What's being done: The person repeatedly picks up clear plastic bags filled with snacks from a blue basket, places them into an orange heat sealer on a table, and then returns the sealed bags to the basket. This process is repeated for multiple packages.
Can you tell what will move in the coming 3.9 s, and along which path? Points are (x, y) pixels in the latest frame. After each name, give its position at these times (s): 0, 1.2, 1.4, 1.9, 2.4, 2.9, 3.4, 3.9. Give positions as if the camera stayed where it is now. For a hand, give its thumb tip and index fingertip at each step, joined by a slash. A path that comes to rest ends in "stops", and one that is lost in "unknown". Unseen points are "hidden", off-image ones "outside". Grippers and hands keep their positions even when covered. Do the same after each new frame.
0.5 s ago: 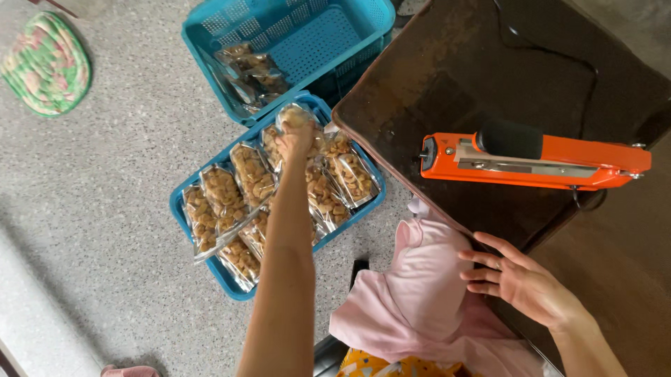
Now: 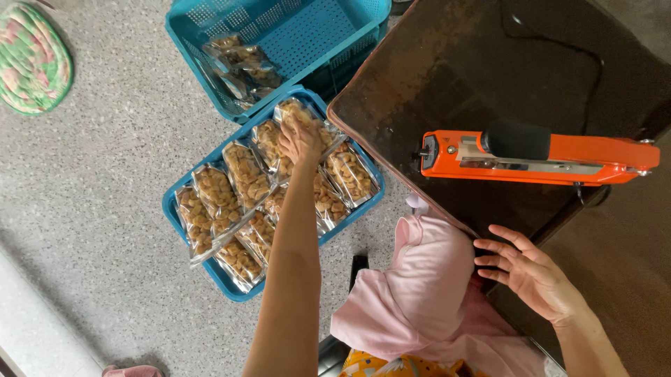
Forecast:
blue basket full of snack bags: (273, 194) (273, 194) (273, 194) (273, 194) (273, 194) (279, 192) (281, 180) (269, 173)
pink cloth: (428, 298) (428, 298) (428, 298) (428, 298) (428, 298) (428, 298) outside outside
left hand: (317, 122)/(292, 113) (430, 185)/(401, 151) (428, 184)/(404, 156) (349, 273)/(347, 255) (236, 280)/(236, 265) (224, 252)/(198, 236) (226, 244)/(198, 225) (224, 248)/(198, 228)
right hand: (510, 250)/(492, 230) (495, 251)/(510, 222) (494, 255)/(508, 228) (425, 347)/(436, 323) (373, 334)/(374, 319) (357, 245)/(361, 238) outside outside

